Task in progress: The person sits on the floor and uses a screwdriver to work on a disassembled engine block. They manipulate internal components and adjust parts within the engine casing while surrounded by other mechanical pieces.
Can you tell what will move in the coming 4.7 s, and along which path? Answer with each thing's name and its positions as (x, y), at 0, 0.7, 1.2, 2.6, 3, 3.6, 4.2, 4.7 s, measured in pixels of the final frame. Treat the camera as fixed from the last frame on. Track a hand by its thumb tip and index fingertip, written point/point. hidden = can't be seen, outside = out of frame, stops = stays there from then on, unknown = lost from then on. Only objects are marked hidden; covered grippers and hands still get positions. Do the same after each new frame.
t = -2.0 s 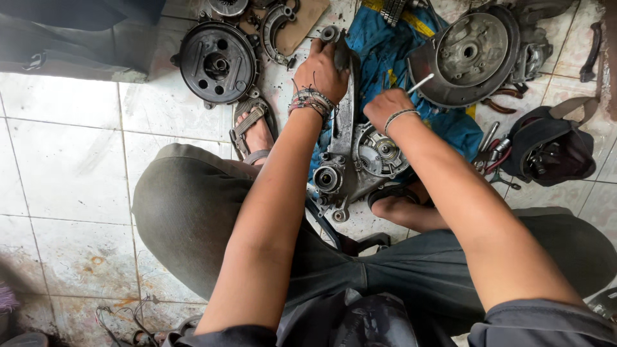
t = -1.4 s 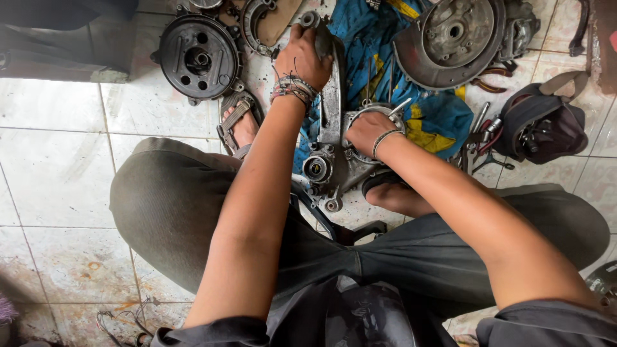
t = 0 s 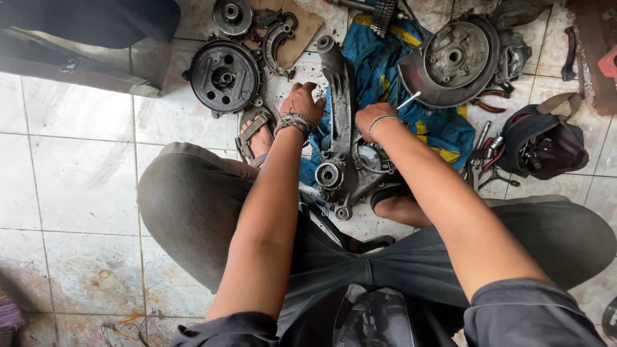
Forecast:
metal flat screwdriver: (398, 108) (392, 123) (373, 81) (368, 81) (381, 88) (387, 82) (379, 84) (395, 96)
left hand: (324, 99)/(314, 87) (321, 111)/(311, 101) (313, 110)/(304, 103) (315, 112)/(304, 107) (315, 113)/(306, 107) (319, 111)/(309, 107) stops
right hand: (367, 127)/(372, 131) (362, 131)/(362, 136) (349, 101)/(353, 109) (343, 104)/(347, 108) (350, 108)/(353, 109) (354, 100)/(356, 100) (356, 109)/(357, 111) (359, 108)/(357, 109)

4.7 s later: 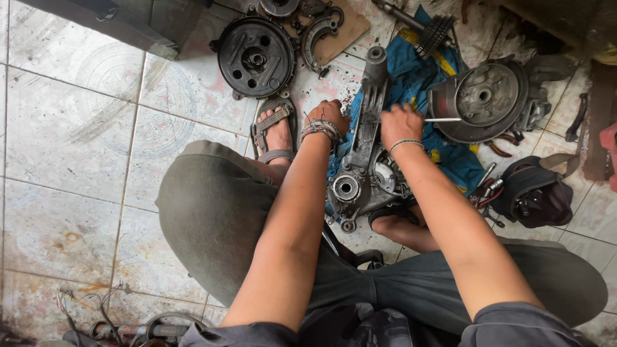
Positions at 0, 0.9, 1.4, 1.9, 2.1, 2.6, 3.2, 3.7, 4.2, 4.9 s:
metal flat screwdriver: (425, 120) (430, 120) (416, 124) (395, 120) (402, 113) (382, 103) (374, 107) (385, 116) (434, 128) (418, 146)
left hand: (349, 117)/(338, 110) (351, 114)/(342, 108) (351, 118)/(342, 112) (350, 115)/(342, 109) (348, 117)/(339, 112) (346, 116)/(338, 110) (342, 107)/(327, 103) (343, 108)/(327, 102) (344, 113)/(328, 106) (344, 129)/(335, 114)
right hand: (387, 123)/(383, 123) (389, 111)/(389, 112) (380, 113)/(378, 115) (368, 136)/(370, 140) (375, 130)/(376, 133) (361, 123)/(364, 120) (358, 135)/(364, 130) (364, 139)/(368, 139) (393, 139)/(394, 140) (385, 155)/(385, 158)

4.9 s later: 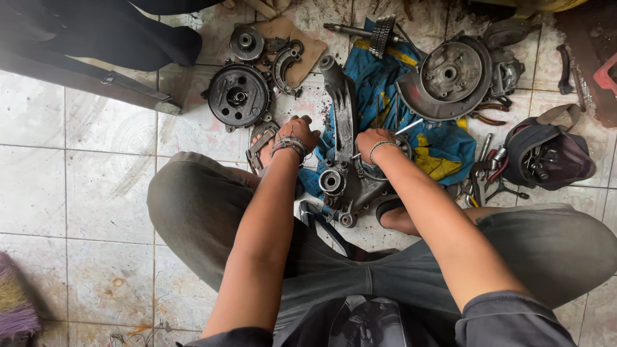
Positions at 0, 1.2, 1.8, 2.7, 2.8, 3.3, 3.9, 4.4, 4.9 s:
metal flat screwdriver: (393, 134) (405, 159) (403, 161) (400, 168) (402, 169) (401, 171) (390, 134) (366, 120) (362, 120)
blue and yellow cloth: (393, 111) (393, 111) (393, 111) (397, 113) (394, 111) (391, 110) (389, 110) (382, 107) (380, 105)
left hand: (318, 133)/(309, 124) (317, 131)/(310, 122) (316, 132)/(308, 125) (335, 152)/(329, 155) (334, 154)/(329, 153) (326, 150)/(320, 150) (334, 154)/(326, 153) (311, 144)/(308, 147) (309, 142)/(305, 147)
right hand: (366, 149)/(368, 152) (364, 170)/(364, 171) (365, 171)/(364, 171) (361, 169)/(358, 169) (363, 170)/(361, 172) (362, 172)/(360, 173) (351, 152)/(351, 154) (342, 156)/(346, 157) (337, 154)/(341, 155)

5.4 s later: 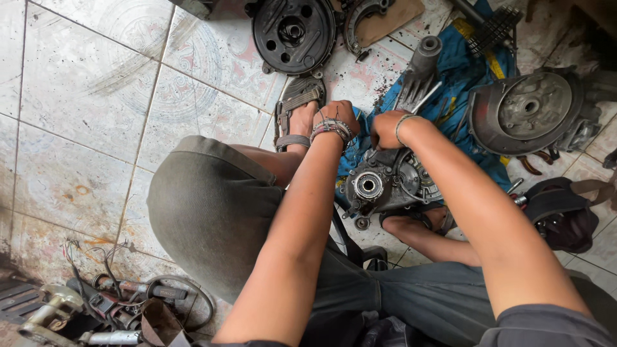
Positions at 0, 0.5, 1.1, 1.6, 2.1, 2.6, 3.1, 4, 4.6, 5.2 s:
metal flat screwdriver: (413, 111) (384, 106) (358, 125) (439, 219) (423, 217) (421, 219) (420, 230) (414, 230) (427, 226) (429, 221)
blue and yellow cloth: (448, 106) (446, 108) (450, 121) stops
left hand: (351, 119)/(343, 122) (335, 116)/(328, 116) (339, 101)/(328, 93) (337, 107)/(326, 96) (338, 113)/(328, 100) (345, 109)/(332, 101) (341, 113)/(326, 103) (348, 116)/(334, 105) (352, 116)/(337, 104) (363, 131)/(352, 123)
right hand: (373, 147)/(377, 148) (373, 149)/(374, 141) (349, 167)/(350, 166) (403, 213)/(391, 203) (393, 206)/(382, 205) (384, 209)/(379, 206) (379, 209)/(379, 208) (383, 210)/(373, 199) (394, 212)/(383, 208) (386, 209)/(385, 205)

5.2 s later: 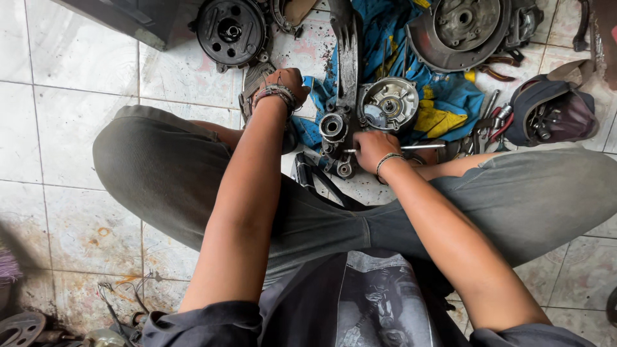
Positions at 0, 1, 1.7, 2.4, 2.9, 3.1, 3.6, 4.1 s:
metal flat screwdriver: (400, 147) (384, 134) (439, 90) (413, 122) (404, 141) (404, 142) (404, 98) (388, 110)
left hand: (305, 86)/(296, 85) (324, 88)/(313, 86) (356, 85)/(346, 81) (399, 108)/(391, 102) (407, 109)/(396, 105) (409, 103)/(396, 102) (387, 90)/(374, 90) (363, 85)/(354, 86)
right hand: (357, 151)/(356, 150) (352, 148)/(354, 153) (429, 92)/(429, 95) (414, 105)/(404, 118) (407, 107)/(397, 122) (409, 102)/(398, 120) (397, 90)/(389, 104) (384, 104)/(379, 118)

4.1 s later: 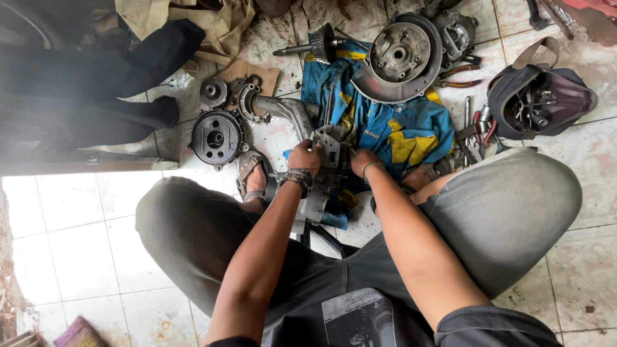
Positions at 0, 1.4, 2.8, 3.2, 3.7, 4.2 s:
metal flat screwdriver: (357, 154) (368, 144) (379, 129) (377, 122) (349, 139) (308, 175)
grey engine crankcase: (322, 162) (333, 154) (306, 161) (299, 166) stops
left hand: (320, 145)/(317, 147) (304, 134)/(311, 134) (260, 146)/(259, 158) (241, 150)/(252, 163) (238, 152)/(255, 166) (244, 150)/(258, 163)
right hand: (349, 152)/(354, 163) (348, 139)/(353, 135) (368, 139)/(371, 139) (374, 130)/(366, 129) (341, 139)/(338, 141) (299, 188)/(310, 186)

